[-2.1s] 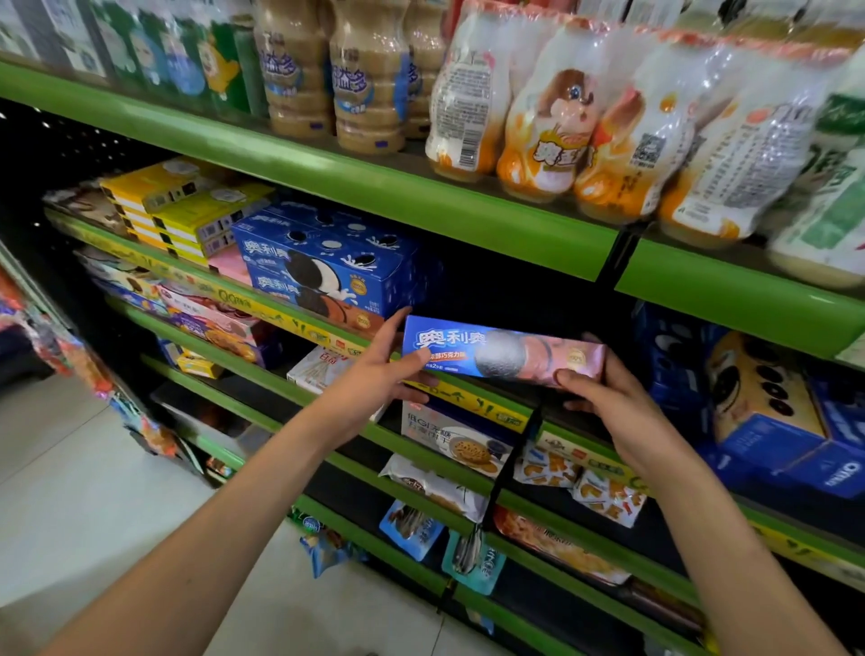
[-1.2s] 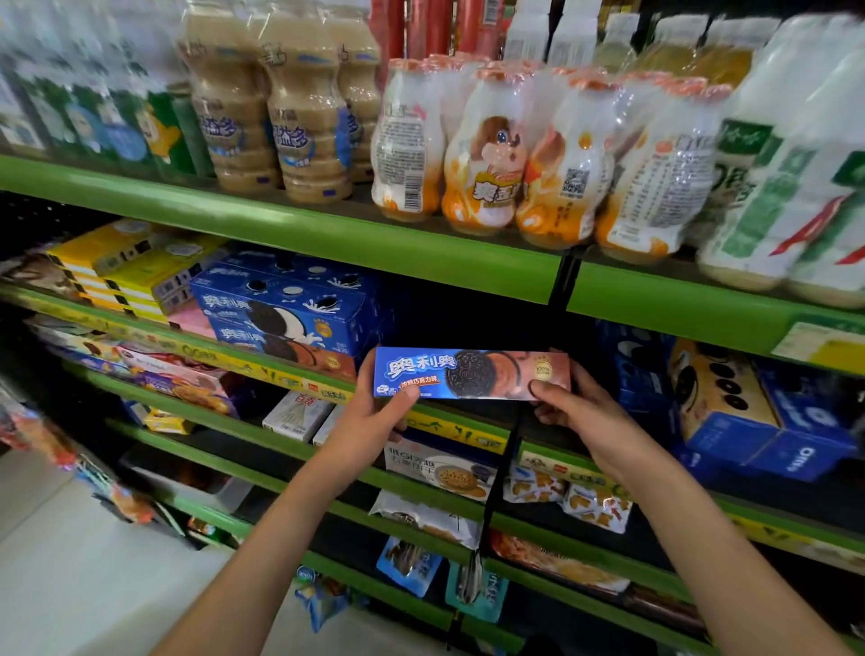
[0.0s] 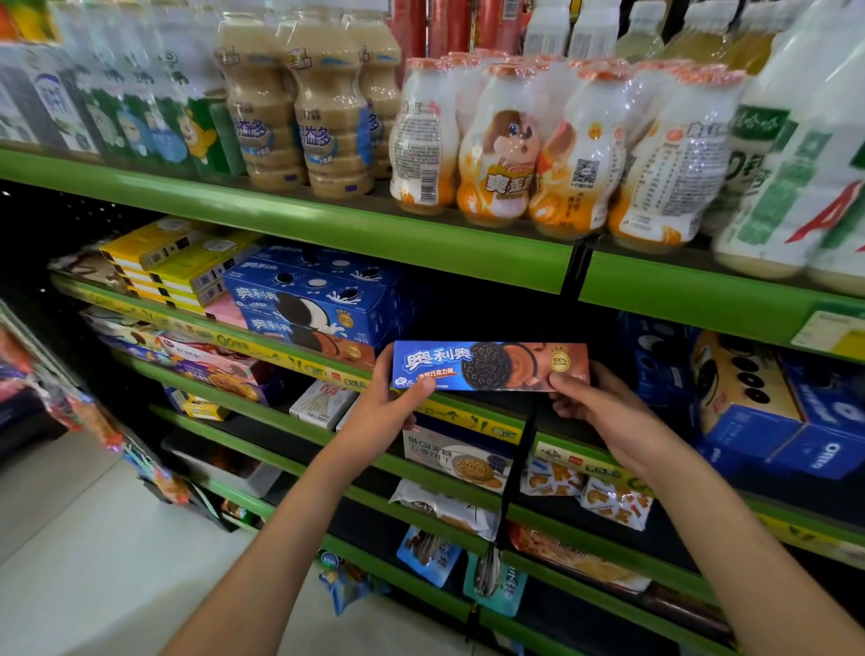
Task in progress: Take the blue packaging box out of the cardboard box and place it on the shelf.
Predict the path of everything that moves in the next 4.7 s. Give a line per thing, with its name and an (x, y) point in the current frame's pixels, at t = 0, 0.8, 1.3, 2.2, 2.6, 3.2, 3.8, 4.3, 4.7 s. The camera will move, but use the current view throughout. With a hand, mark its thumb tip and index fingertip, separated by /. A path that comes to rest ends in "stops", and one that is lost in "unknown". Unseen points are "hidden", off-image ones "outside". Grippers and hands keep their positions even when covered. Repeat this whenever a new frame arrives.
blue and brown chocolate Oreo box: (491, 367) (489, 366) (496, 382) (496, 386) (496, 386) (498, 376) (534, 343) (477, 271) (405, 245)
left hand: (431, 377)/(407, 340) (432, 377)/(410, 339) (440, 421)/(421, 376) (442, 421)/(422, 379) (442, 422)/(423, 380) (436, 400)/(416, 357) (352, 342)/(364, 335) (353, 268)/(347, 245) (353, 270)/(344, 253)
right hand: (553, 376)/(548, 363) (553, 379)/(549, 359) (562, 421)/(564, 359) (565, 424)/(564, 363) (566, 426)/(563, 364) (564, 396)/(559, 365) (580, 359)/(584, 340) (498, 275)/(509, 267) (441, 247)/(449, 247)

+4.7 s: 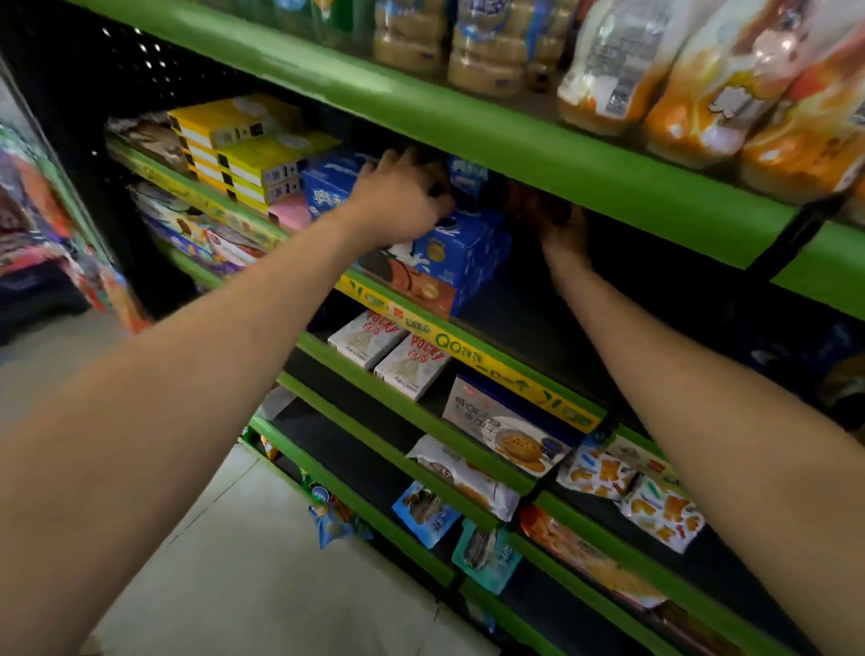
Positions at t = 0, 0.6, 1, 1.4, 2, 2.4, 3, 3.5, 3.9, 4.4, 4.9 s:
blue and brown chocolate Oreo box: (497, 189) (524, 229) hidden hidden hidden hidden hidden hidden hidden hidden hidden
blue original Oreo box: (771, 384) (771, 384) (771, 384) (771, 384) (771, 384) (771, 384) (742, 357) (602, 335) (613, 345) (627, 349) (655, 383)
left hand: (450, 198)/(439, 179) (448, 194)/(443, 181) (450, 195)/(444, 183) (450, 193)/(447, 182) (451, 198)/(446, 184) (460, 174)/(461, 167) (606, 359)/(603, 353) (560, 311)/(541, 277) (550, 291)/(539, 283) (559, 307)/(562, 282) (697, 440)/(685, 393)
right hand: (540, 200)/(543, 204) (533, 247)/(536, 214) (527, 240)/(516, 220) (518, 239)/(514, 225) (539, 263)/(529, 220) (572, 332)/(573, 299) (691, 400)/(691, 369) (643, 399)/(683, 360) (659, 420)/(701, 338) (672, 411)/(714, 351) (640, 393)/(663, 336)

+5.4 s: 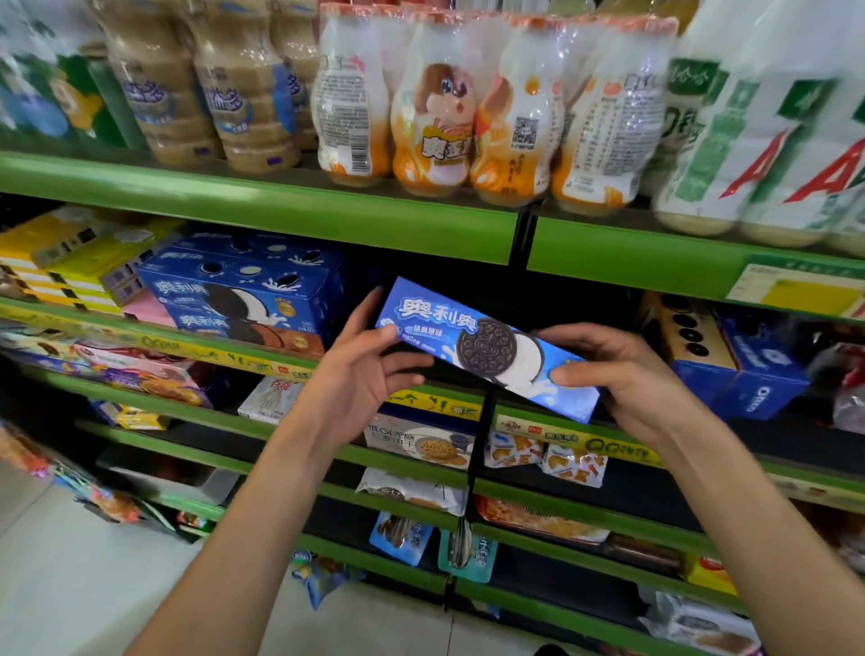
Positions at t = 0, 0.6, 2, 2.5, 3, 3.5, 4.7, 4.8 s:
left hand: (404, 333)/(392, 293) (422, 369)/(392, 316) (423, 376)/(390, 323) (421, 376)/(389, 325) (422, 378)/(387, 325) (421, 384)/(388, 327) (404, 364)/(395, 329) (412, 376)/(402, 335)
right hand: (555, 382)/(539, 340) (535, 406)/(548, 334) (535, 395)/(553, 322) (537, 394)/(551, 321) (536, 396)/(549, 324) (536, 396)/(549, 326) (542, 365)/(555, 317) (547, 367)/(558, 318)

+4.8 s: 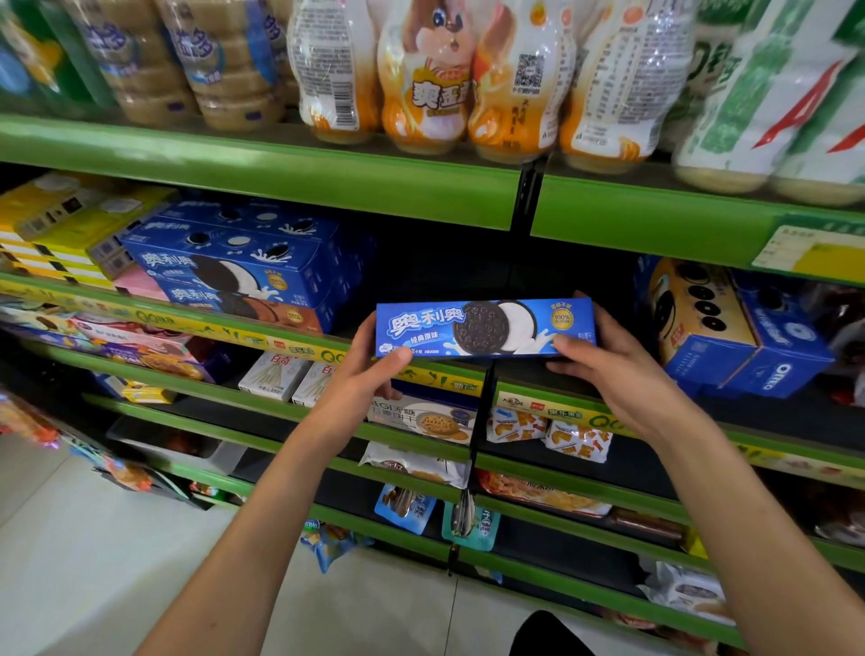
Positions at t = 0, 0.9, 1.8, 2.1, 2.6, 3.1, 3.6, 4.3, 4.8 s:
blue original Oreo box: (485, 329) (487, 347) (486, 348) (495, 336) (444, 240) (353, 220) (337, 215) stops
left hand: (409, 351)/(400, 309) (422, 386)/(406, 335) (418, 385)/(406, 336) (362, 345)/(360, 309) (279, 235)/(290, 218) (283, 228)/(297, 219) stops
right hand: (552, 343)/(565, 291) (551, 384)/(563, 317) (545, 384)/(555, 304) (558, 375)/(574, 312) (469, 257)/(501, 233) (353, 233)/(388, 191) (354, 259)/(344, 204) (360, 257)/(333, 208) (366, 246)/(344, 200)

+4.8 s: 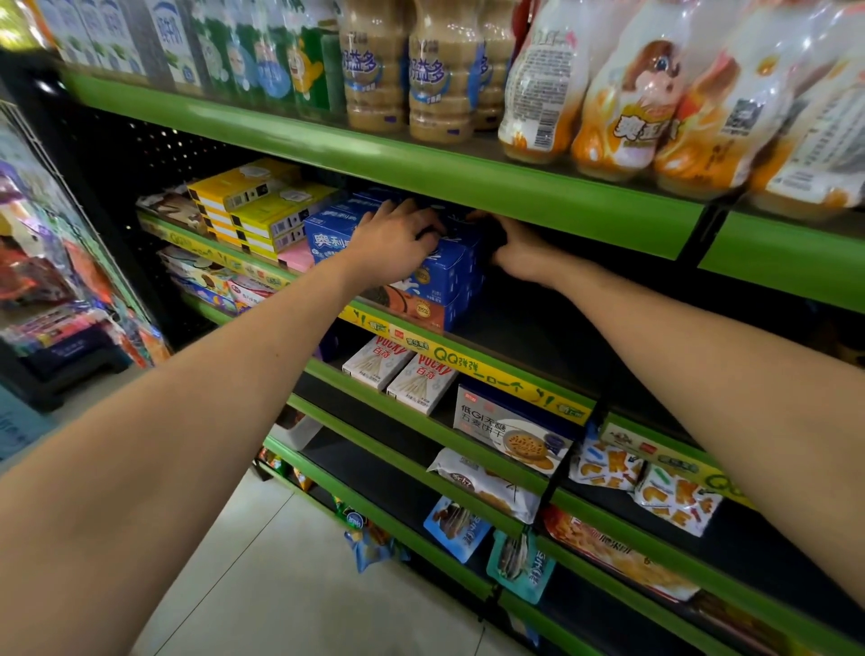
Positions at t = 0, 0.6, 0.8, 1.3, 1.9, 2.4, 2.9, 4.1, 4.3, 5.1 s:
blue and peach Oreo box with a tan side: (861, 392) (861, 392) (861, 392) (855, 407) outside (649, 423) (566, 377) (609, 382) (593, 378) (574, 366)
pink Oreo box with blue sides: outside outside outside outside outside (842, 429) (657, 349) (637, 324) (633, 324) (613, 317)
left hand: (432, 232)/(441, 225) (555, 297)/(562, 290) (656, 346)/(669, 341) outside/(846, 359) outside (672, 458)/(657, 445) (626, 402)/(550, 359) (678, 458)/(603, 342) (620, 427)/(589, 344) (504, 327)/(496, 306)
right hand: (494, 261)/(481, 218) (569, 345)/(567, 305) (658, 395)/(656, 346) outside outside outside (732, 379)/(744, 360) (655, 373)/(716, 351) (664, 368)/(712, 344) (685, 342)/(708, 296)

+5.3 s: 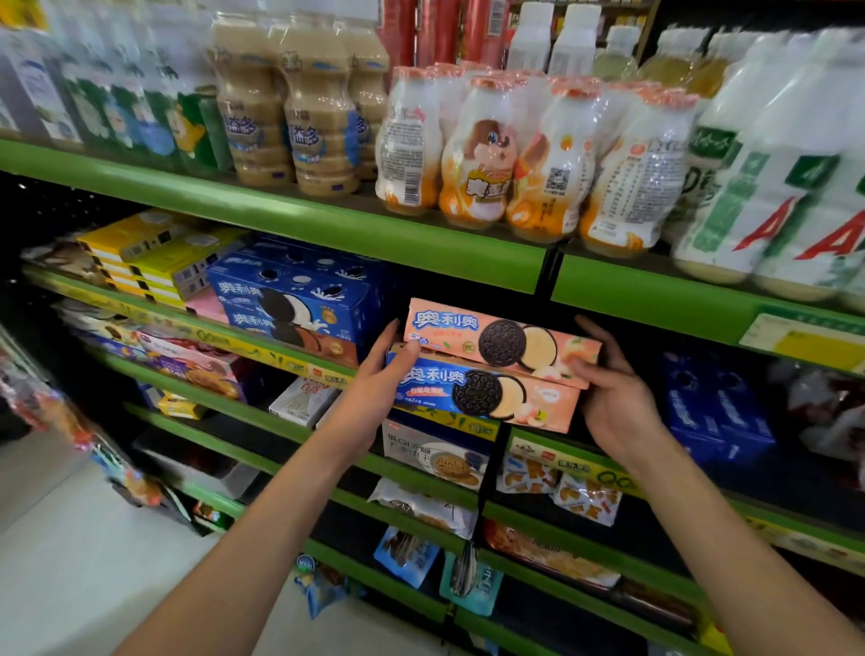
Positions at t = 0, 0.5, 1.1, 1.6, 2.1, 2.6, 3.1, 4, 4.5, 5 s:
left hand: (417, 344)/(400, 320) (423, 319)/(421, 321) (409, 312)/(425, 329) (406, 313)/(430, 328) (405, 311)/(429, 338) stops
right hand: (564, 367)/(571, 318) (561, 370)/(572, 316) (553, 351)/(579, 324) (580, 340)/(576, 333) (588, 339)/(572, 334) (606, 337)/(571, 334) stops

